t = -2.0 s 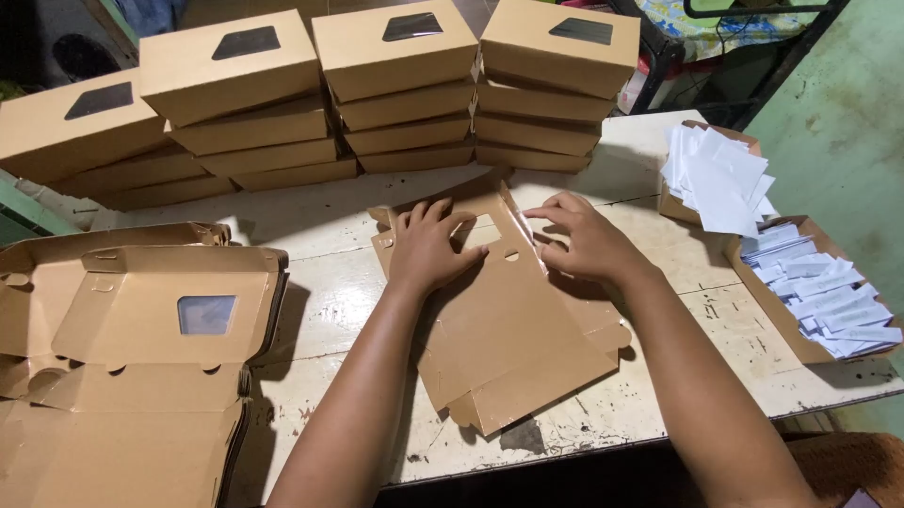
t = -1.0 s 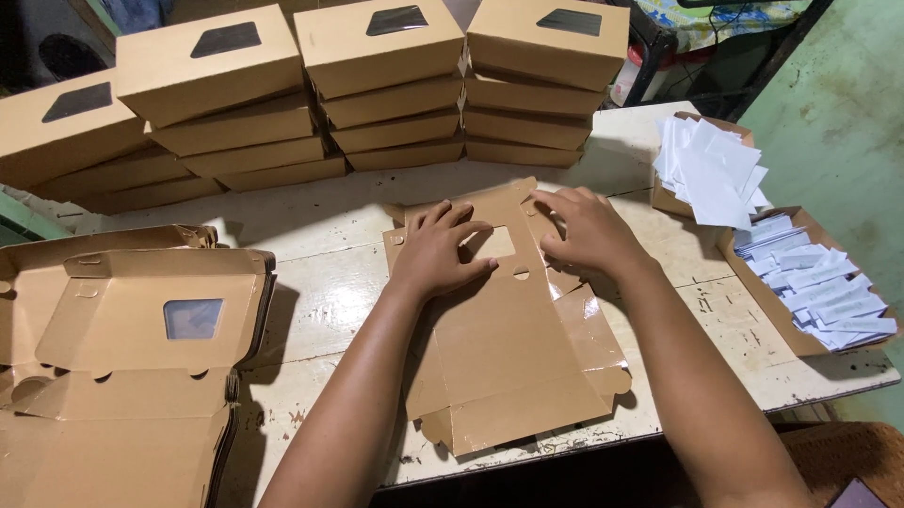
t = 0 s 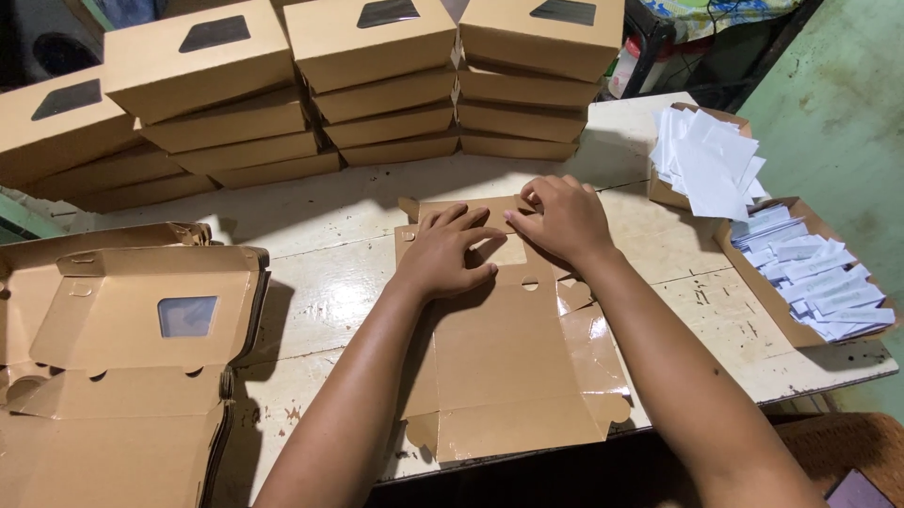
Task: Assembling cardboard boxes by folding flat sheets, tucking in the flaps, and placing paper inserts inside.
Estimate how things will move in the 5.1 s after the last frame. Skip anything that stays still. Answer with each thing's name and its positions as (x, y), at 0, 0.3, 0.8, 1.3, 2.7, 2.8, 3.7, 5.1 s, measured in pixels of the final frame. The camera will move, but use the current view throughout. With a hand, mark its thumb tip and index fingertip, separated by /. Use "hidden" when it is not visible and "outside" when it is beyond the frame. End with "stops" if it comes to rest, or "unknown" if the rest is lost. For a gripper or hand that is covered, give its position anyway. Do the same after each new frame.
brown cardboard box with window: (501, 327) (501, 327) (501, 323) (501, 320) (510, 313) (512, 314) (510, 296) (505, 296)
left hand: (494, 271)/(502, 238) (493, 266)/(499, 242) (423, 223)/(407, 166) (445, 226)/(445, 176) (449, 238)/(458, 226) (451, 234)/(462, 223) (480, 270)/(478, 243) (485, 299)/(481, 275)
right hand: (508, 215)/(526, 202) (545, 199)/(546, 187) (547, 200)/(547, 191) (543, 200)/(545, 192) (527, 229)/(527, 213) (521, 227)/(521, 214) (499, 271)/(504, 205) (504, 281)/(502, 211)

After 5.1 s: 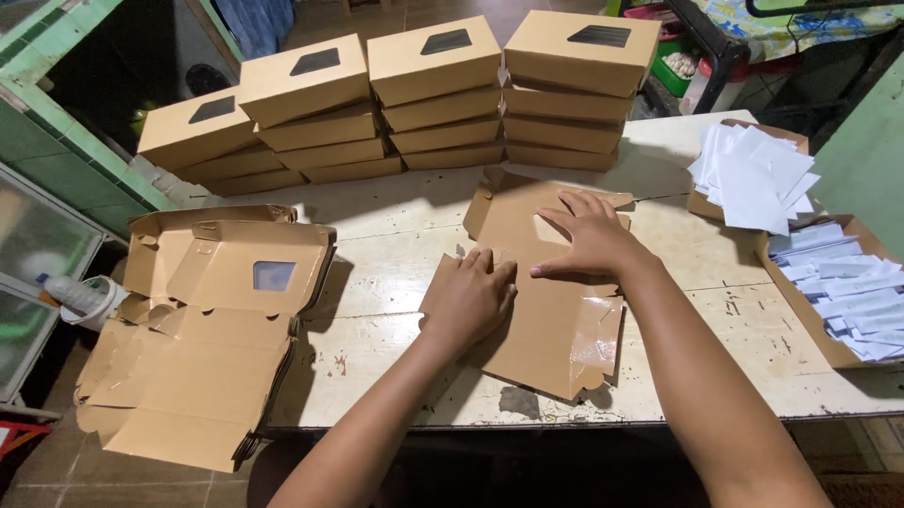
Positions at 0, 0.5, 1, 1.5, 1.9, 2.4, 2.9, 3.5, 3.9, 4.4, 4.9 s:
brown cardboard box with window: (534, 289) (525, 285) (527, 282) (526, 284) (521, 281) (517, 283) (524, 289) (509, 283) (502, 280) (493, 267) (496, 258)
left hand: (512, 288)/(513, 268) (479, 275)/(468, 252) (499, 287)/(494, 247) (501, 318)/(500, 288) (435, 314)/(404, 286) (451, 339)/(455, 314) (438, 371)/(440, 350) (435, 374)/(433, 350) (435, 345)/(426, 345) (440, 321)/(429, 301) (467, 285)/(488, 252)
right hand: (533, 275)/(539, 213) (527, 290)/(529, 226) (529, 286)/(530, 225) (527, 287)/(530, 225) (528, 287)/(531, 225) (531, 287)/(531, 226) (531, 301)/(525, 236) (541, 420)/(539, 355) (546, 353)/(549, 325) (554, 329)/(560, 295) (558, 343)/(571, 331)

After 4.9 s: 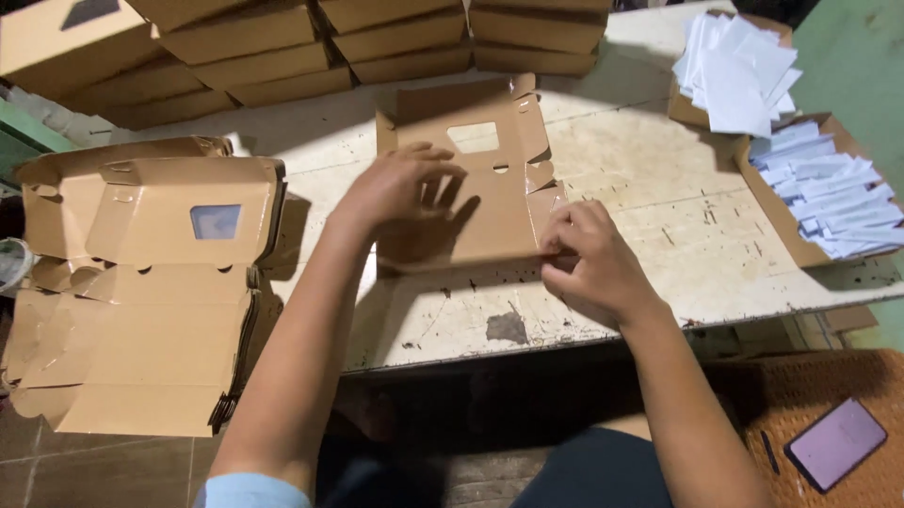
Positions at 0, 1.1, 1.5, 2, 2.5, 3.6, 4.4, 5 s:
brown cardboard box with window: (469, 183) (490, 207) (503, 207) (509, 208) (462, 162) (451, 172) (484, 171) (489, 198)
left hand: (439, 215)/(459, 178) (445, 211)/(458, 192) (498, 265)/(496, 210) (466, 217)/(466, 181) (460, 215)/(456, 189) (438, 156)/(420, 106) (427, 119)/(403, 94) (422, 184)/(418, 113)
right hand: (537, 267)/(550, 255) (540, 226)/(568, 165) (579, 207)/(613, 143) (600, 186)/(646, 131) (602, 120)/(588, 106) (543, 122)/(531, 106) (544, 146)/(513, 120) (593, 107)/(584, 97)

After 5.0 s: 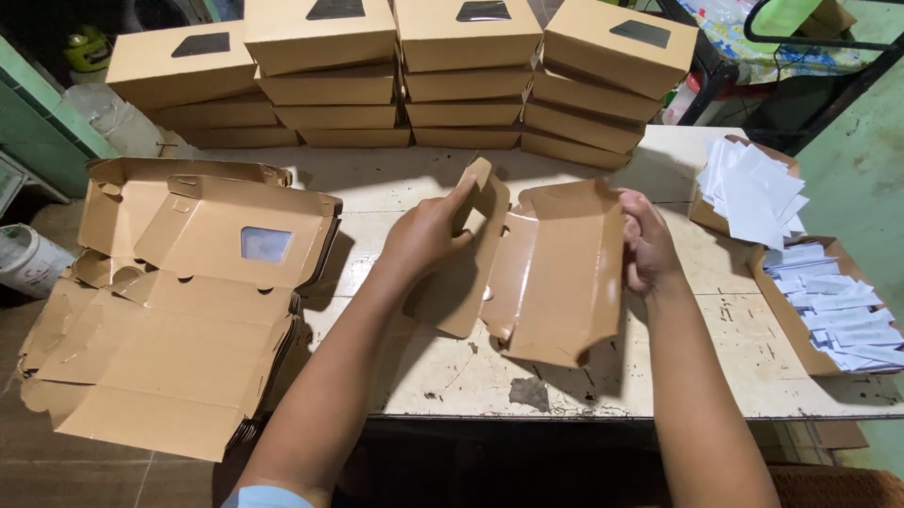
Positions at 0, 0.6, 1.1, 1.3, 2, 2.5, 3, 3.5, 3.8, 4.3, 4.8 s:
brown cardboard box with window: (523, 265) (508, 235) (466, 268) (467, 259) (471, 229) (475, 240) (452, 237) (507, 220) (478, 219) stops
left hand: (465, 242)/(472, 180) (516, 276)/(529, 213) (517, 239)/(525, 223) (525, 234)/(531, 226) (544, 249)/(548, 240) (550, 263)/(564, 248) (531, 243)/(538, 222) (528, 316)/(542, 301) (535, 284)/(531, 278) (528, 276)/(532, 271) (532, 260)/(536, 256)
right hand: (627, 200)/(618, 190) (604, 222)/(595, 203) (561, 256)/(555, 245) (576, 239)/(564, 221) (562, 245)/(573, 256) (582, 221)/(556, 203) (541, 254)/(548, 211) (615, 207)/(616, 208) (607, 231)/(603, 219) (562, 267)/(567, 261) (571, 256)/(584, 265)

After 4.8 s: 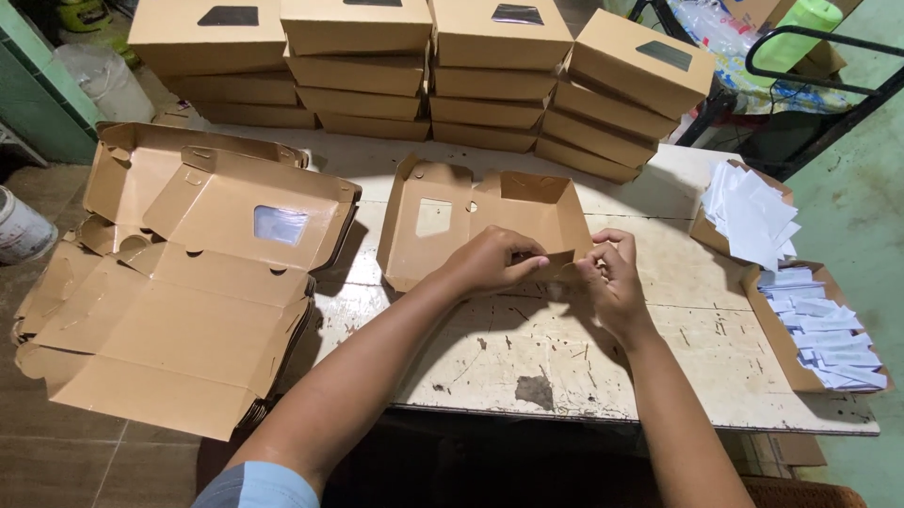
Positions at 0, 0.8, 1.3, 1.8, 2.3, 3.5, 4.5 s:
brown cardboard box with window: (487, 223) (488, 227) (495, 217) (507, 174) (613, 265) (610, 266) (550, 209)
left hand: (544, 262)/(547, 259) (549, 270)/(556, 267) (581, 293)/(595, 280) (502, 209)/(490, 195) (558, 245)/(578, 213) (558, 259)/(574, 210) (472, 193)/(494, 201)
right hand: (580, 261)/(590, 271) (564, 262)/(583, 260) (581, 254)/(589, 254) (577, 270)/(589, 275) (553, 275)/(560, 271) (553, 274)/(569, 263) (631, 227)/(609, 235)

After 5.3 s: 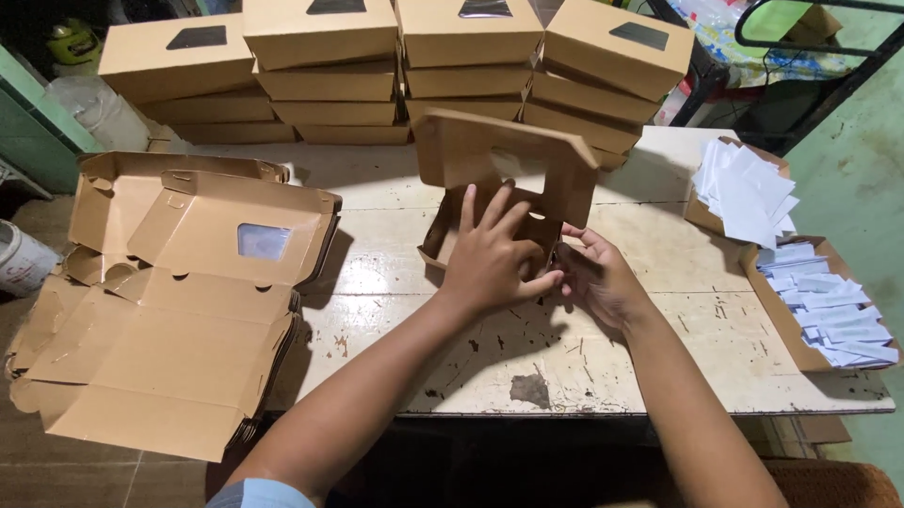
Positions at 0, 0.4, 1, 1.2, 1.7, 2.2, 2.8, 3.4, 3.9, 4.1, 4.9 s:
brown cardboard box with window: (506, 205) (511, 205) (531, 216) (545, 218) (504, 206) (483, 240) (494, 228) (486, 234) (493, 236) (493, 238) (476, 248)
left hand: (555, 276)/(533, 261) (543, 269)/(538, 262) (554, 318)/(543, 283) (551, 324)/(547, 305) (546, 244)/(543, 249) (543, 262)/(543, 268) (548, 260)/(546, 269) (536, 256)/(531, 267) (544, 265)/(543, 270) (549, 268)/(552, 272) (539, 269)/(535, 269)
right hand: (560, 249)/(555, 233) (552, 251)/(552, 235) (605, 240)/(582, 248) (631, 223)/(622, 218) (575, 251)/(577, 243) (574, 254)/(576, 258) (555, 268)/(568, 260) (568, 269)/(567, 264) (561, 270)/(574, 262) (571, 260)/(578, 262) (554, 278)/(575, 263)

